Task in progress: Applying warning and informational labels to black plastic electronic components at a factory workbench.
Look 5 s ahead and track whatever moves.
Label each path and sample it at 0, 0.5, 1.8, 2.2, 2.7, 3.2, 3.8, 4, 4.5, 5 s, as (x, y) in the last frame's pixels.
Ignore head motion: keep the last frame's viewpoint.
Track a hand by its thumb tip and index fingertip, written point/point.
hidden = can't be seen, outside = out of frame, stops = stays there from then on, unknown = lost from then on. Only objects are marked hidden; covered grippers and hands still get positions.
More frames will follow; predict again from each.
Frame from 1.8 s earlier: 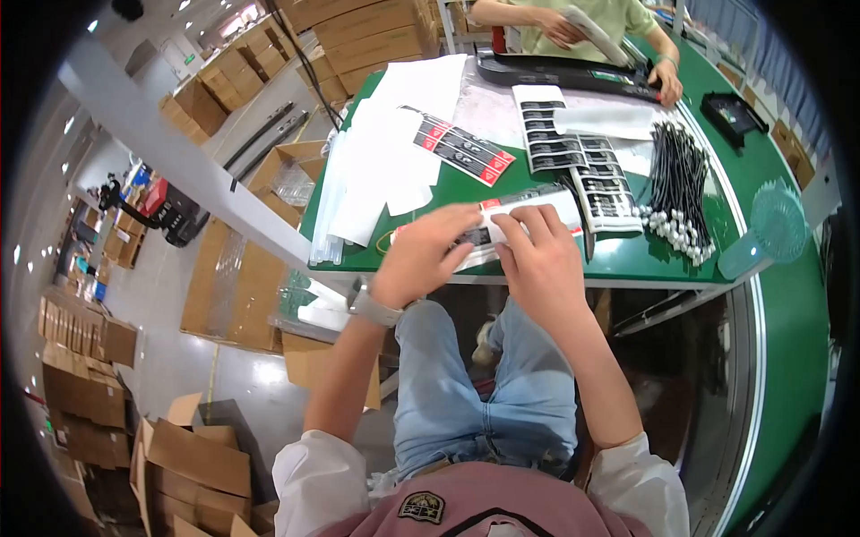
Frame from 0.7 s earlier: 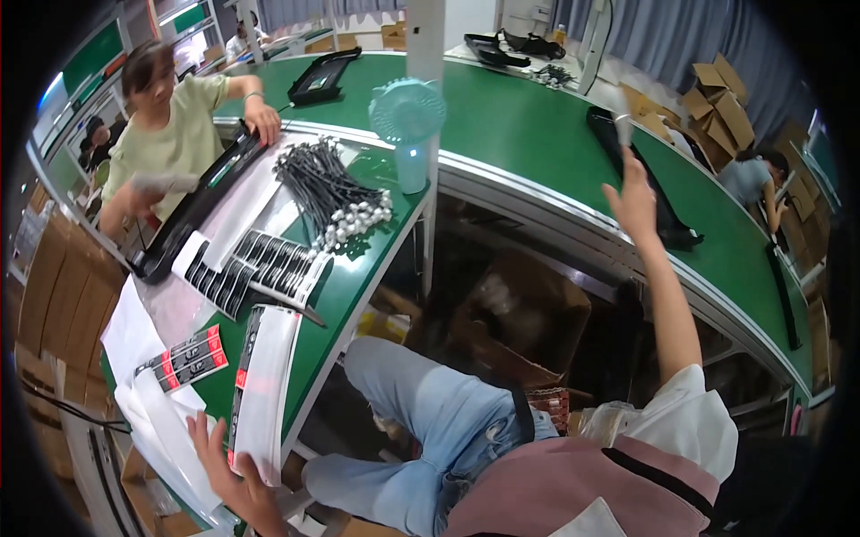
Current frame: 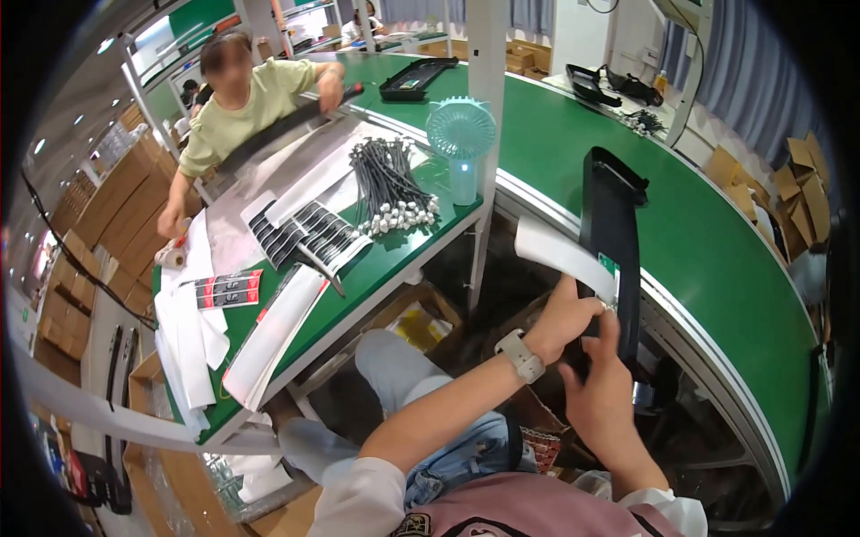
black plastic panel with circuit board: (614, 255) (477, 349) (365, 421) (376, 421) (379, 425) (387, 420) (400, 417) (410, 406) (403, 401) (390, 396)
red and black warning label: (567, 258) (443, 264) (322, 449) (329, 450) (330, 453) (328, 453) (325, 453) (317, 456) hidden hidden
left hand: (600, 297)/(597, 273) (355, 425)/(388, 363) (307, 465)/(302, 470) (308, 459)/(303, 470) (311, 464)/(305, 475) (307, 464)/(299, 485) (302, 468)/(299, 488) (295, 463)/(296, 461) (299, 433)/(305, 444) (313, 411)/(309, 401)
right hand: (567, 373)/(611, 300) (565, 287)/(505, 249) (345, 427)/(350, 425) (350, 428)/(356, 426) unknown

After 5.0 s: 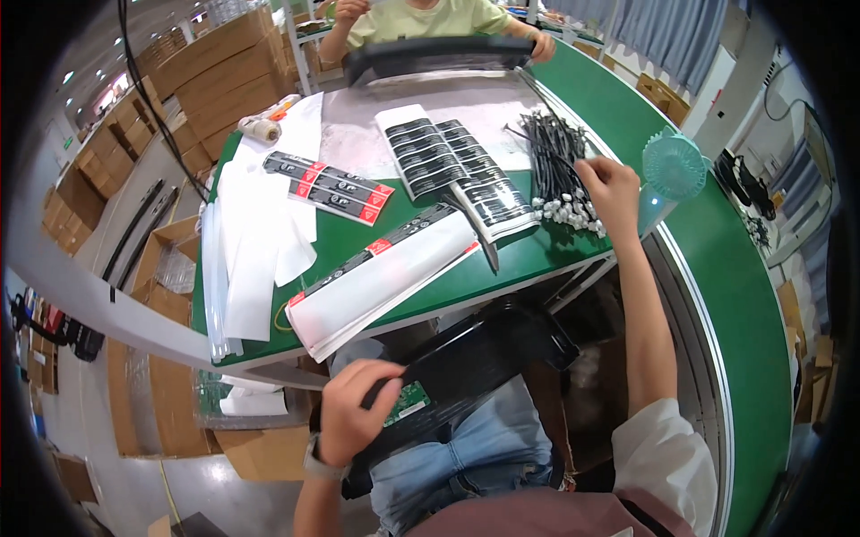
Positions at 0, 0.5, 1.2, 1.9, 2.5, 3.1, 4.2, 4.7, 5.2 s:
teal handheld fan: (669, 177) (669, 177) (669, 177) (629, 141) (667, 181) (671, 185) (663, 186) stops
black cable with white connectors: (571, 164) (417, 342) (438, 391) (438, 383) (444, 389) (447, 390) (454, 379) (469, 374) (421, 421)
left hand: (395, 382)/(396, 370) (375, 296)/(423, 306) (437, 392)/(438, 397) (434, 380)/(442, 394) (445, 391)/(450, 403) (449, 392)/(454, 404) (453, 378)/(459, 388) (468, 377)/(465, 376) (396, 393)/(427, 391)
right hand: (580, 161)/(583, 165) (474, 390)/(475, 382) (631, 232)/(635, 222) (608, 157)/(650, 153) (629, 181)/(655, 189) (635, 200)/(641, 202) (649, 223)/(660, 216) (494, 362)/(482, 350) (477, 471)/(465, 466)

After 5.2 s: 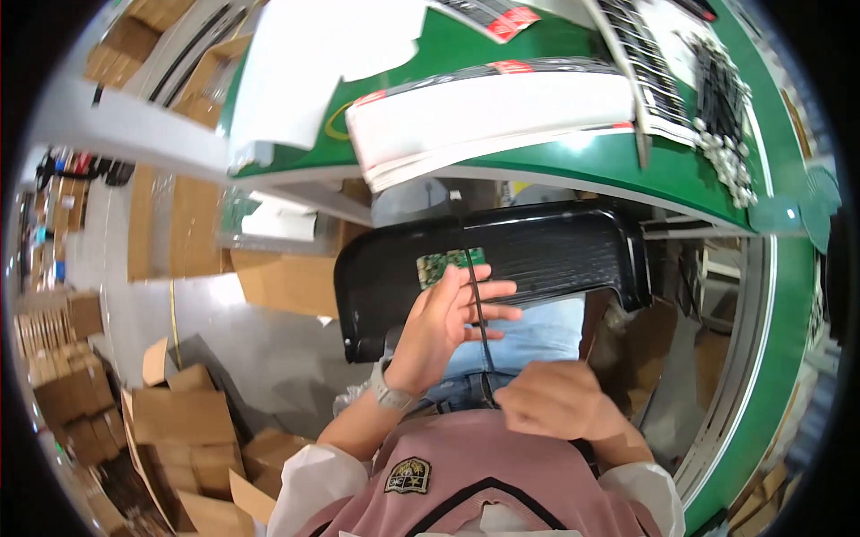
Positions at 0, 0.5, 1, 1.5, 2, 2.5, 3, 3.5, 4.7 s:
black plastic panel with circuit board: (494, 262) (494, 262) (494, 262) (494, 269) (490, 271) (500, 264) (493, 316) (672, 367) (788, 349)
teal handheld fan: (802, 211) (802, 211) (802, 211) (802, 211) (802, 211) (802, 211) (802, 211) (802, 211) (795, 193)
black cable with white connectors: (478, 309) (450, 326) (358, 346) (340, 272) (339, 274) hidden hidden hidden hidden
left hand: (459, 261)/(495, 272) (463, 335)/(454, 324) (443, 332)/(452, 315) (413, 276)/(413, 265) (408, 276)/(413, 265) (423, 263)/(455, 241) (364, 273)/(371, 264) (498, 458)/(512, 442) (530, 357)/(532, 353)
right hand: (516, 396)/(510, 389) (487, 320)/(484, 325) (456, 327)/(469, 328) (477, 279)/(480, 246) (474, 281)/(476, 246) (471, 280)/(477, 253) (568, 280)/(557, 250) (670, 496)/(677, 493) (757, 207)/(768, 202)

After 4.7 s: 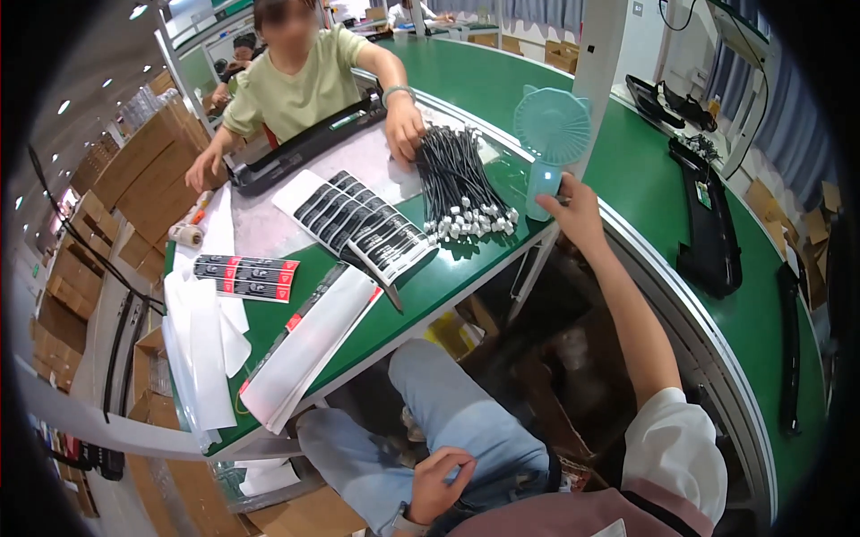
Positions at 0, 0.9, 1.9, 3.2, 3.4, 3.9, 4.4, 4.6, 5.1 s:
black plastic panel with circuit board: (789, 349) (789, 349) (789, 349) (787, 229) (574, 222) (386, 383) (437, 450) (412, 463) (412, 463)
teal handheld fan: (550, 145) (564, 151) (568, 148) (567, 157) stops
left hand: (472, 464)/(469, 461) (550, 145)/(537, 107) (571, 139)/(541, 110) (657, 438)/(648, 345) (665, 458)/(633, 378) (327, 520)/(310, 466) (376, 450)/(373, 436) (284, 353)/(273, 340) (295, 340)/(284, 328)
right hand: (540, 198)/(548, 179) (548, 208)/(551, 195) (556, 226)/(570, 207) (754, 411)/(765, 414) (656, 463)/(665, 463) outside (341, 323)/(324, 311) (309, 320)/(293, 307) (307, 326)/(292, 313)

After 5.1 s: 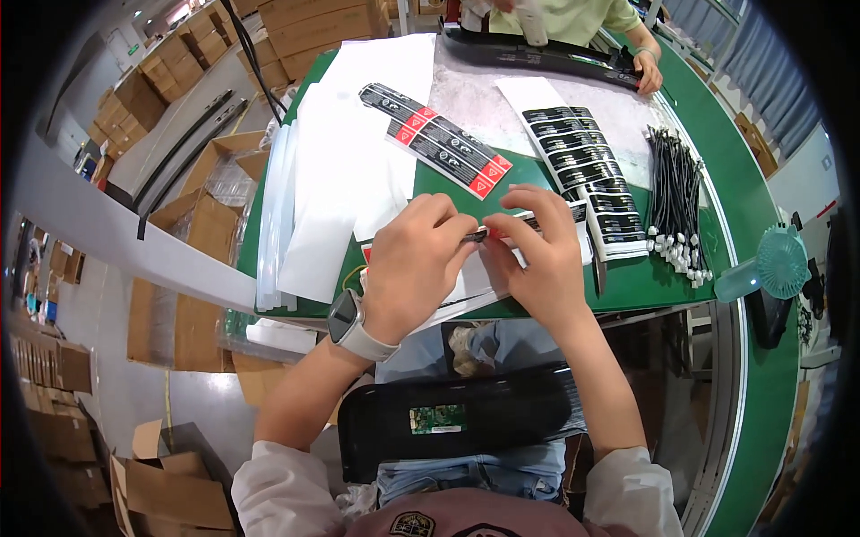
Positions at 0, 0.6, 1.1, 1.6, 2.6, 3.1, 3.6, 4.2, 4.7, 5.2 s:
black plastic panel with circuit board: (468, 416) (468, 416) (468, 416) (468, 416) (495, 396) (457, 377) (454, 376) stops
red and black warning label: (531, 220) (514, 225) (513, 222) (486, 430) (441, 386) (423, 367) (397, 395) stops
left hand: (472, 246)/(470, 227) (473, 241)/(470, 234) (471, 242)/(472, 230) (474, 247)/(467, 236) (427, 404)/(443, 381) (394, 384)/(384, 359) (364, 382)/(373, 384) (377, 383)/(363, 393) (380, 385)/(359, 396) (374, 382)/(348, 397)
right hand: (496, 240)/(497, 219) (491, 241)/(487, 227) (487, 249)/(486, 235) (540, 441)/(547, 433) (566, 431)/(568, 431) (482, 368)/(483, 367) (463, 386)/(467, 385) stops

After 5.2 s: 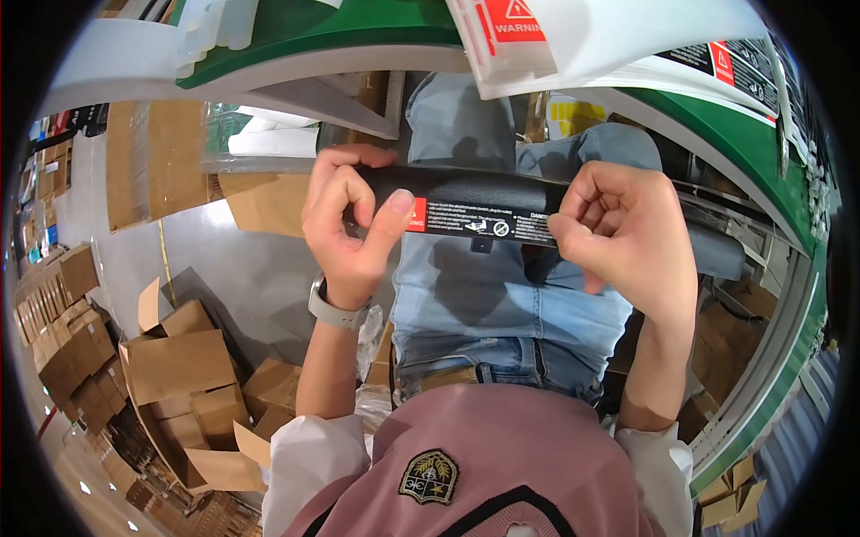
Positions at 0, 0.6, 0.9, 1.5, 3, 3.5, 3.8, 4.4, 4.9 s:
black plastic panel with circuit board: (537, 201) (541, 203) (545, 202) (605, 258) (577, 264) (561, 258) (561, 257) (579, 249) (597, 239)
red and black warning label: (478, 222) (480, 222) (474, 214) (507, 195) hidden hidden hidden hidden hidden
black cable with white connectors: hidden hidden hidden hidden (408, 337) (372, 259) (371, 255) hidden hidden
left hand: (410, 195)/(359, 220) (411, 193)/(361, 220) (416, 187)/(369, 215) (444, 204)/(436, 167) (495, 333)/(521, 313) (455, 248)/(469, 237) (452, 250)/(469, 236) (473, 238)/(517, 226) (473, 230)/(516, 222)
right hand: (562, 223)/(576, 234) (559, 228)/(574, 233) (520, 255)/(538, 179) (619, 246)/(632, 214) (523, 325)/(538, 329) (551, 259)/(564, 241) (548, 254)/(561, 223) (547, 256)/(561, 218) (537, 234)/(546, 204)

